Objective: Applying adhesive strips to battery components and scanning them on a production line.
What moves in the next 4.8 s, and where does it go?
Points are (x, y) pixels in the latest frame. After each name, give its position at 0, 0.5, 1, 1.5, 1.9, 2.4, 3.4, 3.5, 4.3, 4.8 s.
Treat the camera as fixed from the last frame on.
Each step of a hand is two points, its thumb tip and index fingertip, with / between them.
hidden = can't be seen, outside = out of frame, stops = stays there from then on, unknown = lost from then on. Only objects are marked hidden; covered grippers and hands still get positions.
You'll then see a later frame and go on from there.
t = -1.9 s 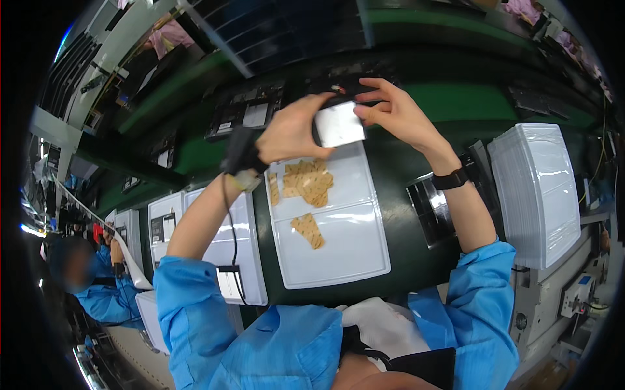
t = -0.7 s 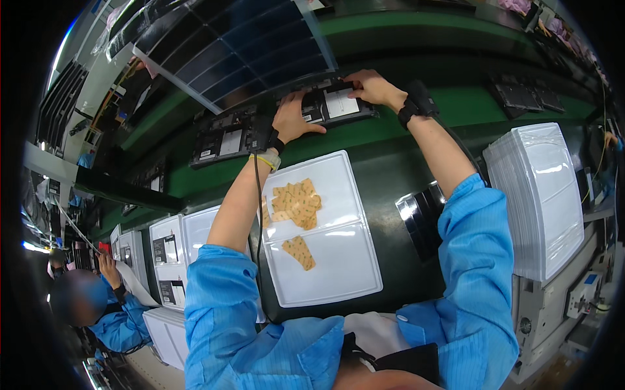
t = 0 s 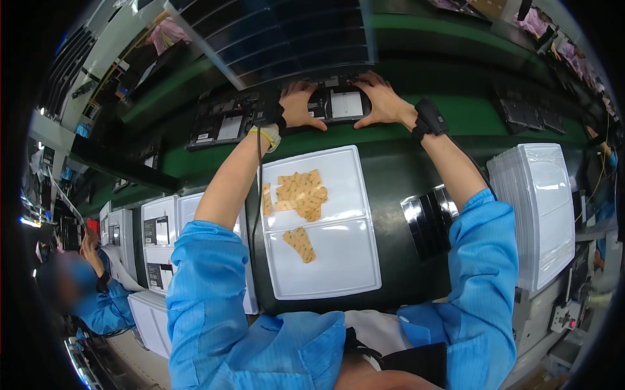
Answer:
black battery with white label: (336, 105) (329, 104) (252, 131) stops
black battery with white label: (209, 287) (209, 287) (209, 287) (214, 290) (201, 235) (263, 189) (246, 194) (240, 195) (221, 196) (236, 191)
black tablet chassis: (520, 111) (520, 111) (520, 111) (520, 111) (520, 111) (520, 111) (520, 111) (520, 111) (520, 111) (491, 103)
tan adhesive backing strip: hidden hidden hidden hidden hidden (280, 153) (261, 196) (258, 191) (333, 203) (343, 193)
left hand: (322, 128)/(316, 86) (333, 119)/(314, 89) (199, 277)/(189, 262) (213, 298)/(195, 275) (194, 246)/(190, 240) (257, 178)/(261, 178) (238, 187)/(244, 170) (230, 188)/(242, 169) (198, 193)/(230, 169) (214, 187)/(245, 168)
right hand: (359, 126)/(354, 82) (351, 114)/(350, 85) (345, 165)/(330, 139) (287, 195)/(276, 165) (280, 189)/(264, 166) (284, 157)/(281, 151) (266, 196)/(263, 187) (269, 190)/(266, 179) (352, 208)/(345, 202) (465, 104)/(483, 105)

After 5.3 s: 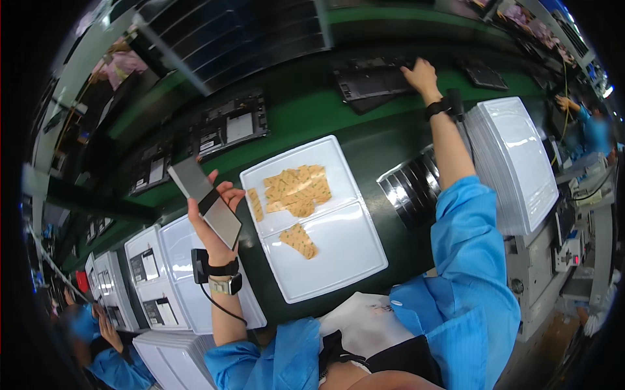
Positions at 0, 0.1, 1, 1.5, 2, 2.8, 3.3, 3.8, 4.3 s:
black battery with white label: (206, 202) (207, 199) (378, 89) (347, 76) (321, 94) (310, 101) (295, 110) (281, 114) (238, 141)
black tablet chassis: (376, 80) (372, 80) (316, 93) (302, 97) stops
left hand: (187, 199)/(217, 172) (196, 194)/(219, 167) (311, 114)/(296, 96) (327, 108)/(318, 89) (311, 103)/(294, 72) (300, 125)/(287, 86) (309, 123)/(292, 98) (284, 135)/(263, 116) (181, 292)/(175, 292)
right hand: (402, 69)/(411, 65) (399, 75)/(409, 66) (397, 94)/(408, 75) (370, 78)/(375, 58) (339, 89)/(337, 68) (332, 114)/(326, 76) (327, 117)/(320, 91) (327, 110)/(326, 99) (292, 122)/(289, 116)

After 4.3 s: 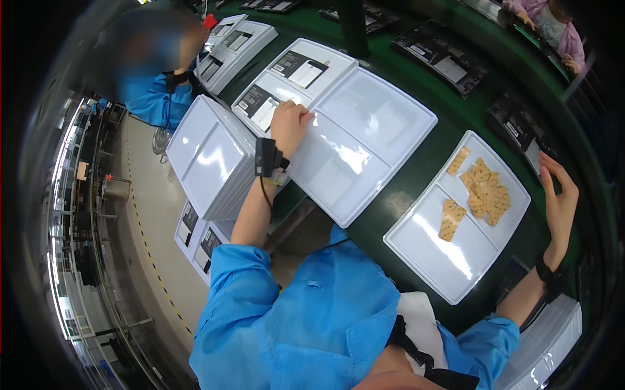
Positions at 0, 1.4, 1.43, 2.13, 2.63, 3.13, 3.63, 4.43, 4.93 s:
black battery with white label: hidden (328, 169) (328, 169) (469, 163) (465, 155) (461, 162) (453, 151) (438, 130) (443, 129)
black tablet chassis: (586, 289) (586, 289) (586, 289) (586, 289) (586, 289) (586, 289) (586, 289) (586, 289) (577, 235)
empty white plastic tray: (352, 144) (232, 147) stops
tan adhesive backing strip: hidden hidden hidden hidden hidden hidden (453, 170) (509, 211) (506, 215)
left hand: (311, 116)/(305, 110) (320, 177)/(336, 140) (322, 176)/(338, 140) (473, 159)/(475, 129) (470, 155)/(467, 124) (474, 170)/(471, 128) (469, 149)/(464, 120) (424, 94)/(473, 116) (449, 98)/(475, 119)
right hand: (543, 171)/(543, 164) (540, 191)/(535, 181) (540, 192)/(535, 182) (509, 164)/(510, 153) (483, 167)/(484, 158) (480, 169)/(478, 158) (464, 176)/(462, 168) (501, 222)/(506, 212) (579, 249)/(582, 257)

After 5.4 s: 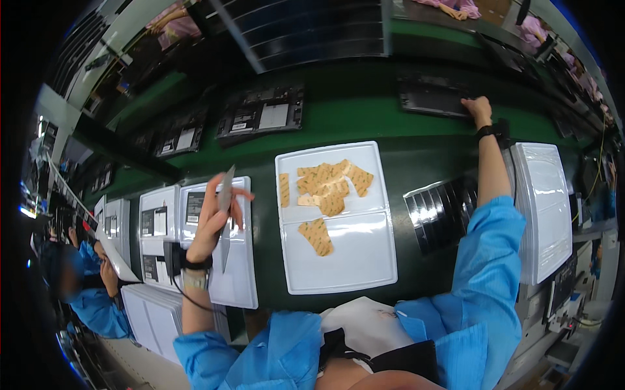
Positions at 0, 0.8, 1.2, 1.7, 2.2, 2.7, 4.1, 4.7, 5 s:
black battery with white label: (226, 216) (410, 110) (377, 100) (354, 106) (347, 108) (334, 112) (349, 124) stops
black tablet chassis: (436, 97) (354, 106) (339, 110) stops
stack of white battery trays: (539, 210) (539, 210) (539, 210) (539, 210) (539, 210) (539, 210) (525, 202) (500, 201) (504, 209)
empty white plastic tray: (548, 210) (548, 210) (548, 210) (548, 210) (548, 210) (548, 210) (539, 193) (512, 194) (513, 202)
clear plastic wrap: hidden hidden hidden hidden hidden hidden (511, 208) (484, 210) (496, 218)
left hand: (225, 212)/(231, 173) (370, 123)/(365, 99) (356, 112)/(353, 86) (339, 131)/(328, 87) (333, 132)/(325, 89) (332, 128)/(323, 99) (524, 147)/(521, 131) (490, 140)/(489, 124) (488, 143)/(485, 123)
right hand: (461, 101)/(474, 103) (436, 112)/(442, 98) (403, 100)/(408, 83) (372, 103)/(377, 86) (370, 126)/(371, 85) (354, 129)/(352, 102) (561, 225)/(571, 233) (542, 235)/(553, 236) (547, 248)/(554, 234)

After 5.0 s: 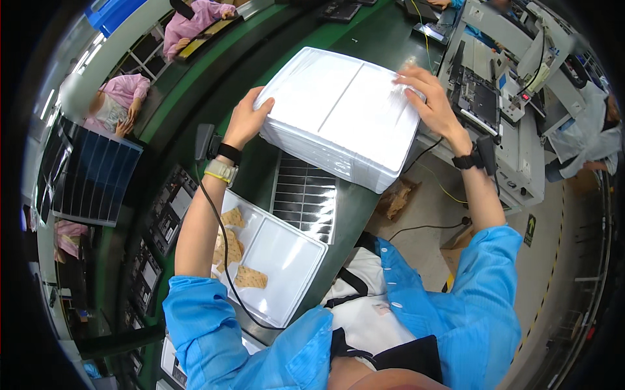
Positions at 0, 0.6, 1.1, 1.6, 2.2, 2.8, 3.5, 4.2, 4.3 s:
stack of white battery trays: (337, 119) (345, 120) (347, 121) (352, 118) (353, 119) (340, 117) (346, 118) (337, 120) (338, 119)
empty white plastic tray: (340, 105) (348, 108) (350, 108) (354, 107) (357, 105) (342, 104) (345, 103) (336, 106) (337, 105)
clear plastic wrap: (340, 132) (364, 129) (372, 127) (386, 143) (360, 154) (350, 157) (338, 140) (327, 145) (330, 146)
left hand: (273, 101)/(263, 90) (311, 73)/(287, 58) (311, 75)/(288, 59) (312, 74)/(289, 58) (292, 73)/(287, 72) (267, 98)/(259, 98) (259, 113)/(258, 113) (253, 106)/(248, 110) (261, 103)/(255, 107)
right hand: (407, 92)/(401, 77) (408, 76)/(414, 86) (435, 63)/(425, 83) (473, 104)/(456, 117) (403, 169)/(404, 159) (363, 62)/(360, 53) (307, 50)/(307, 48) (312, 42)/(299, 42) (317, 41)/(305, 40)

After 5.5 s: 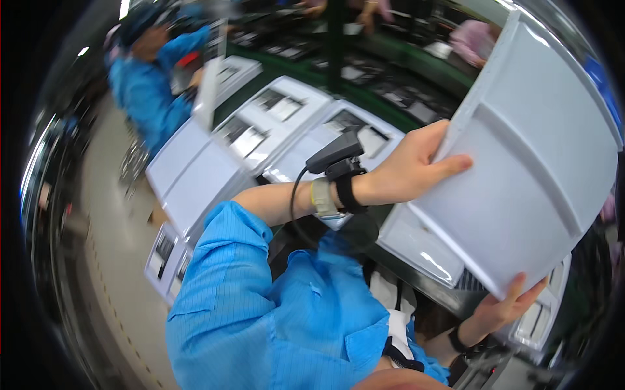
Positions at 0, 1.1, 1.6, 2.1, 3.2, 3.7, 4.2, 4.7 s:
black battery with white label: (357, 134) (357, 134) (357, 134) (357, 134) (426, 156) (422, 164) (431, 175) (378, 131)
empty white plastic tray: (522, 156) (179, 171) (187, 179) (189, 174) (189, 174) (189, 174) (189, 174) hidden
left hand: (467, 166)/(468, 143) (163, 167)/(149, 159) (194, 153)/(186, 138) (228, 130)/(229, 116) (449, 147)/(449, 126) (435, 144)/(427, 131) (449, 176)/(439, 137) (410, 118)/(411, 114)
right hand: (527, 274)/(544, 261) (400, 256)/(394, 238) (379, 244)/(370, 235) (401, 267)/(395, 253) (480, 152)/(480, 145) (446, 156)/(445, 151) (447, 169)/(448, 162) (431, 145)/(431, 141)

